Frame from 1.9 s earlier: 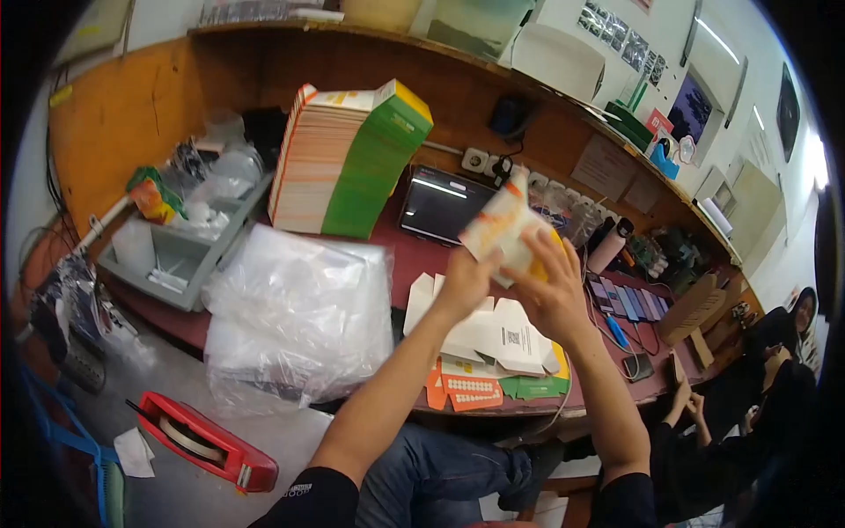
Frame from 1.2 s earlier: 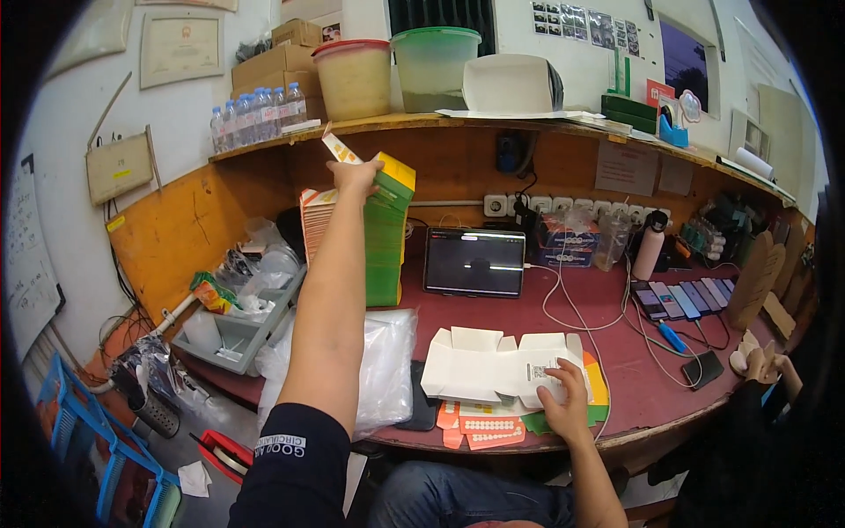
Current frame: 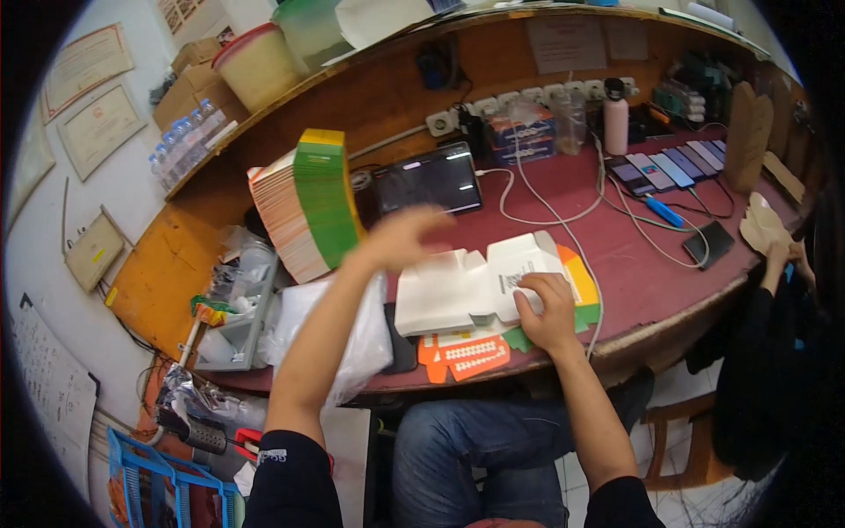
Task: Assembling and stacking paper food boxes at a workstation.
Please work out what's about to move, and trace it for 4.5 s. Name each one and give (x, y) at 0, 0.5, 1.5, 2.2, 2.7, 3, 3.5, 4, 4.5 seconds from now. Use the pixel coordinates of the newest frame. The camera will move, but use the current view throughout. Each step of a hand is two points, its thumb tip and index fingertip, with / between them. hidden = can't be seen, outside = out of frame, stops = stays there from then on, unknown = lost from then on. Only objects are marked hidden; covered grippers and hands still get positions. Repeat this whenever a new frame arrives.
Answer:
printed paper food box: (483, 285) (480, 282) (609, 357) (484, 394) (469, 409) (463, 405) (450, 408) (461, 381) (469, 370)
left hand: (443, 261)/(447, 220) (432, 302)/(435, 297) (571, 472)/(580, 461) (555, 462)/(553, 436) (548, 462)/(548, 430) (547, 458)/(543, 427) (528, 452)/(525, 420) (546, 469)/(556, 422) (467, 426)/(478, 380)
right hand: (520, 296)/(523, 286) (533, 283)/(536, 278) (611, 441)/(606, 433) (552, 449)/(554, 429) (539, 452)/(541, 438) (540, 450)/(538, 439) (515, 460)/(522, 438) (521, 431)/(535, 389) (500, 432)/(499, 417)

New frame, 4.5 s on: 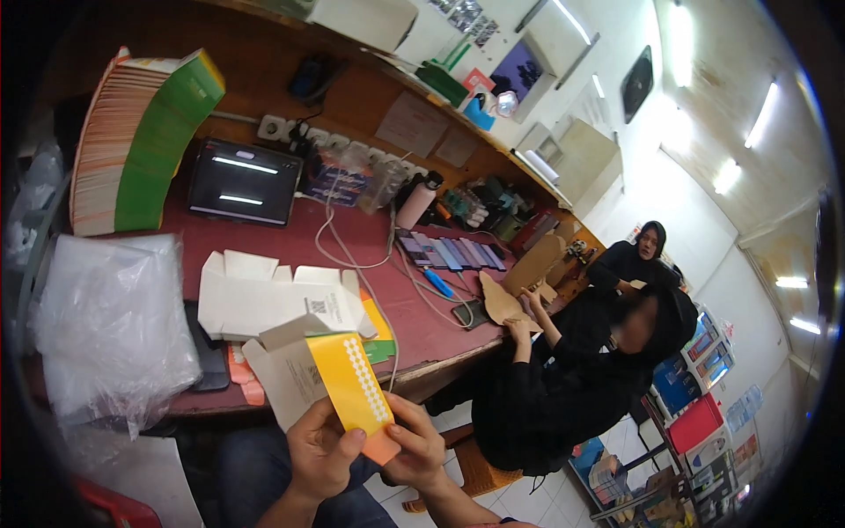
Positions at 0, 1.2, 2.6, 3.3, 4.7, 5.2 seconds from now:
printed paper food box: (323, 383) (294, 358) (343, 353) (262, 263) (255, 246) (279, 212)
left hand: (365, 432)/(349, 389) (350, 411)/(345, 406) (396, 394)/(407, 326) (283, 263)/(288, 255) (269, 227)/(272, 210) (305, 280)/(303, 256)
right hand: (367, 440)/(383, 420) (361, 402)/(365, 398) (417, 337)/(442, 299) (306, 244)/(305, 233) (300, 261)/(302, 227) (322, 241)/(336, 222)

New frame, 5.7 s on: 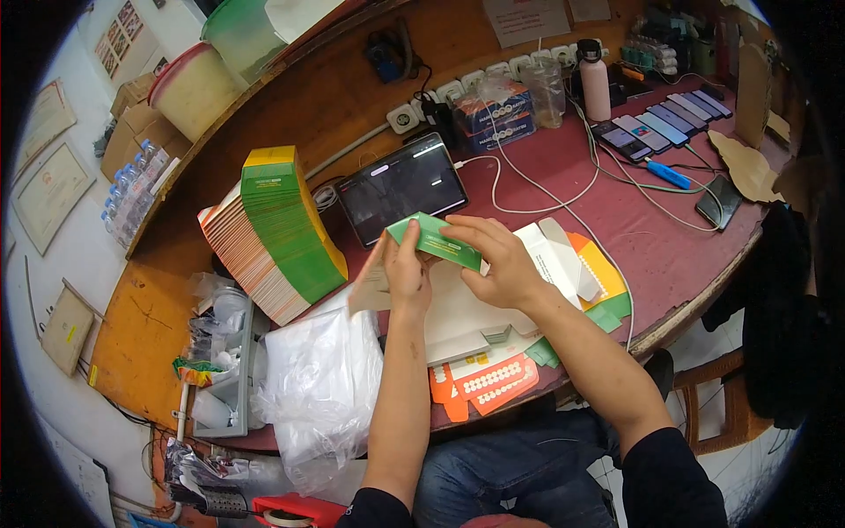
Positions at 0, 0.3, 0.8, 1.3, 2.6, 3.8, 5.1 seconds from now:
printed paper food box: (412, 253) (409, 252) (415, 261) (415, 243) (408, 249) (459, 226) (421, 221)
left hand: (413, 223)/(423, 216) (398, 227)/(411, 226) (441, 238)/(432, 224) (460, 227)/(452, 216) (457, 236)/(440, 207) (459, 234)/(453, 224) (463, 226)/(448, 203)
right hand: (465, 265)/(450, 228) (476, 252)/(458, 235) (467, 242)/(467, 223) (479, 228)/(481, 220) (448, 278)/(453, 209) (489, 228)/(485, 217) (469, 269)/(463, 200)

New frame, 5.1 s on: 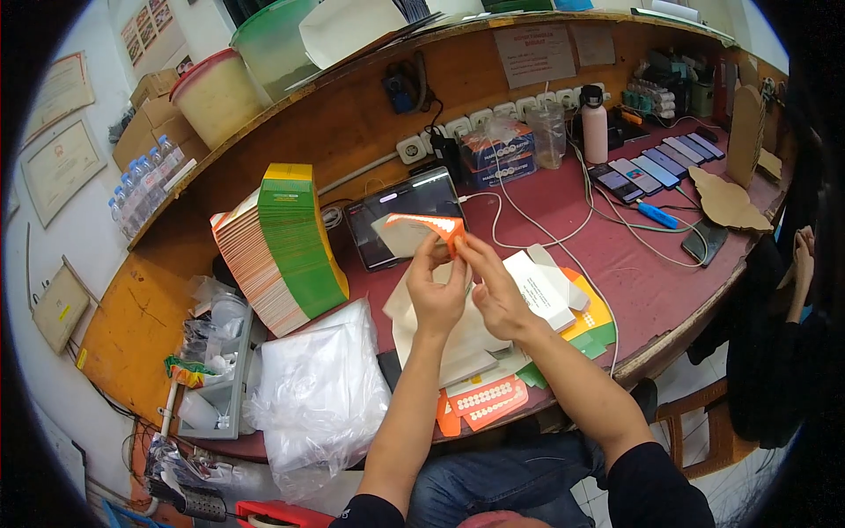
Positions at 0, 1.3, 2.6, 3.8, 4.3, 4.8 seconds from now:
printed paper food box: (428, 248) (421, 277) (453, 264) (461, 333) (477, 338) (455, 261)
left hand: (465, 256)/(452, 234) (471, 298)/(465, 283) (403, 244)/(423, 253) (444, 272)/(446, 253) (448, 267)/(442, 275) (358, 244)/(378, 235)
right hand: (470, 294)/(467, 232) (482, 282)/(476, 275) (470, 272)/(480, 237) (477, 275)/(473, 250) (491, 258)/(489, 262) (515, 248)/(480, 239)

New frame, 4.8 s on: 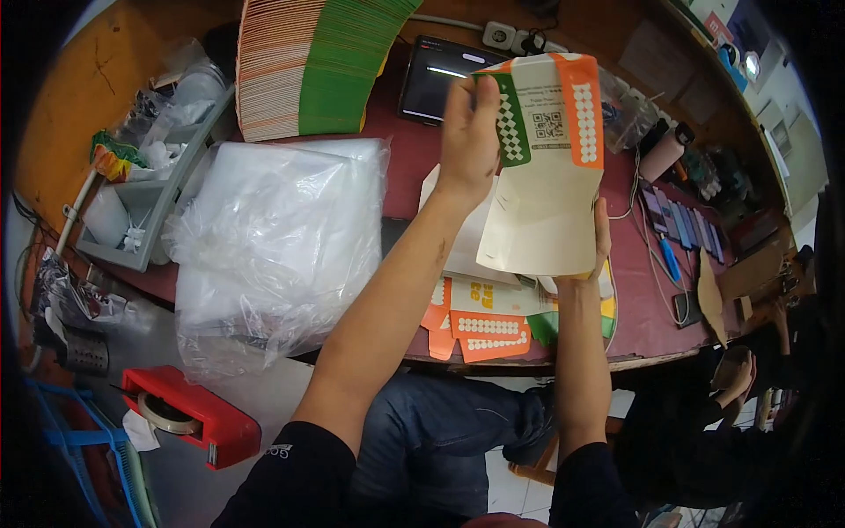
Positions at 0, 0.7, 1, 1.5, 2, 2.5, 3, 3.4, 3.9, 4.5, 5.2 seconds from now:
printed paper food box: (544, 169) (536, 74) outside outside outside stops
printed paper food box: (462, 244) (462, 244) (462, 244) (462, 244) (512, 218) (536, 204) (558, 211) (645, 241) (607, 261) (485, 300) (551, 337)
left hand: (479, 77)/(498, 85) (420, 51)/(505, 46) (375, 52)/(393, 39) (414, 61)/(443, 60) (516, 278)/(536, 225) (489, 235)/(487, 225) (486, 206)/(482, 199) (557, 311)/(583, 287) (490, 346)/(520, 337) (493, 405)/(501, 387) (522, 421)/(540, 379)
right hand: (604, 201)/(577, 167) (522, 158)/(506, 117) outside outside (553, 213)/(556, 169) (576, 248)/(575, 246) (573, 245)/(577, 240) (580, 291)/(593, 258) (536, 333)/(538, 310) (508, 400)/(514, 379) (523, 420)/(556, 384)

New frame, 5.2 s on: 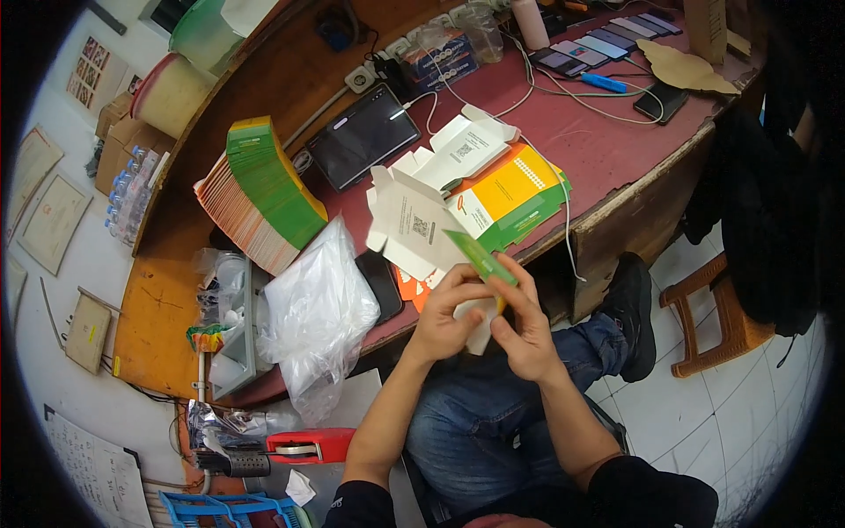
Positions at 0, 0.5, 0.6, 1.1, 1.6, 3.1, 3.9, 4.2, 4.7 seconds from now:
printed paper food box: (438, 251) (450, 244) (446, 245) (358, 301) (440, 327) (402, 313) (620, 355) (638, 380) (601, 360)
left hand: (495, 324)/(491, 283) (457, 304)/(445, 297) (442, 297)/(428, 280) (376, 181)/(371, 165) (513, 362)/(488, 367) (496, 352)/(479, 327) (651, 369)/(657, 339) (653, 371)/(658, 363) (633, 357)/(634, 330)
right hand: (488, 323)/(490, 278) (457, 328)/(481, 273) (451, 316)/(477, 256) (442, 220)/(393, 163) (530, 358)/(525, 340) (492, 335)/(491, 327) (676, 309)/(681, 289) (669, 342)/(667, 329) (642, 341)/(642, 336)

